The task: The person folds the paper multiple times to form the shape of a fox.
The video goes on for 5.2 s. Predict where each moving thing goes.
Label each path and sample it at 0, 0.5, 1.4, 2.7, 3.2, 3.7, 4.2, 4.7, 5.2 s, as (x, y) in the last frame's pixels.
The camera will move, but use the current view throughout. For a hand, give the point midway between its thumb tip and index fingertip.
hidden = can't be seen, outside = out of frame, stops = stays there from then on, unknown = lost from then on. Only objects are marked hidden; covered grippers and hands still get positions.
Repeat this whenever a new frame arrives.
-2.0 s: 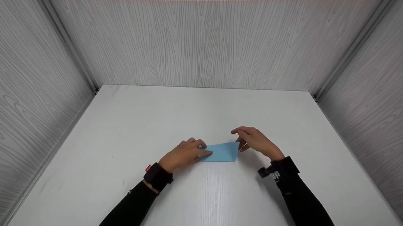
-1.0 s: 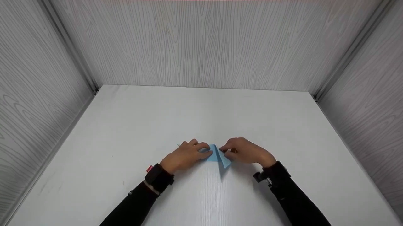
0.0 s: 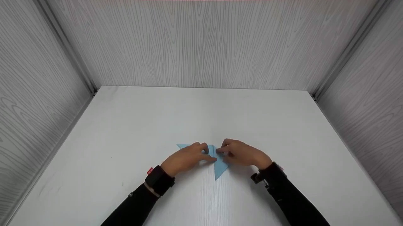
right hand: (218, 152) (217, 151) (216, 150) (218, 151) (223, 154) (229, 158) (233, 159) (235, 162) (238, 163)

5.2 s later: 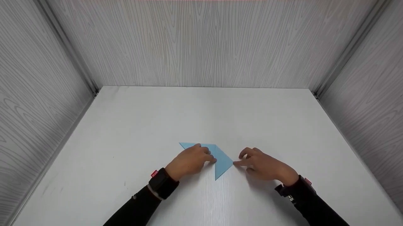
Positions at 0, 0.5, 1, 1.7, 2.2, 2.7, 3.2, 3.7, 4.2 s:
left hand: (206, 158) (205, 158) (206, 158) (206, 159) (189, 140) (181, 141) (181, 142) (184, 141) (190, 142)
right hand: (239, 162) (239, 163) (224, 154) (217, 151) stops

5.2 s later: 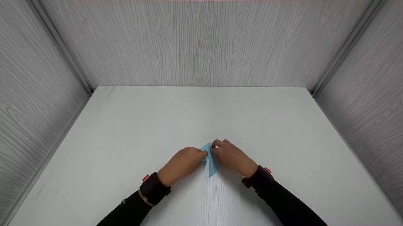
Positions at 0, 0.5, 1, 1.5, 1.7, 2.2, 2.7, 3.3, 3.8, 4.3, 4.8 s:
left hand: (199, 157) (201, 158) (202, 160) (203, 160) (203, 161) (203, 161) (200, 159) (196, 158) (198, 145) stops

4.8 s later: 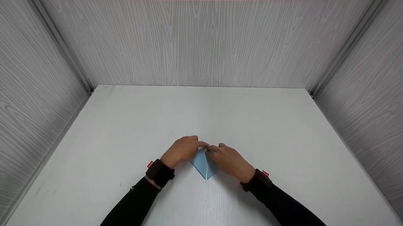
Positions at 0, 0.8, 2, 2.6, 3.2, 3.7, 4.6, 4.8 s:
light blue origami paper: (205, 162) (205, 162) (206, 162) (205, 162) (205, 162) (205, 162) (208, 156) (211, 151)
left hand: (199, 144) (193, 148) (180, 157) (179, 158) (189, 149) (191, 152) (197, 144) (198, 141)
right hand: (209, 152) (209, 152) (209, 152) (208, 152) (207, 152) (206, 152) (210, 137) (212, 133)

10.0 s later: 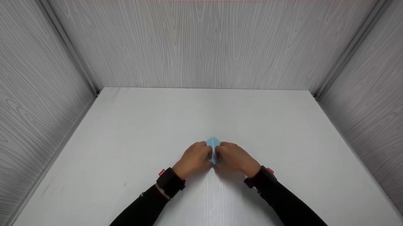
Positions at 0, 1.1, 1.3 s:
right hand: (215, 159) (221, 154) (223, 153)

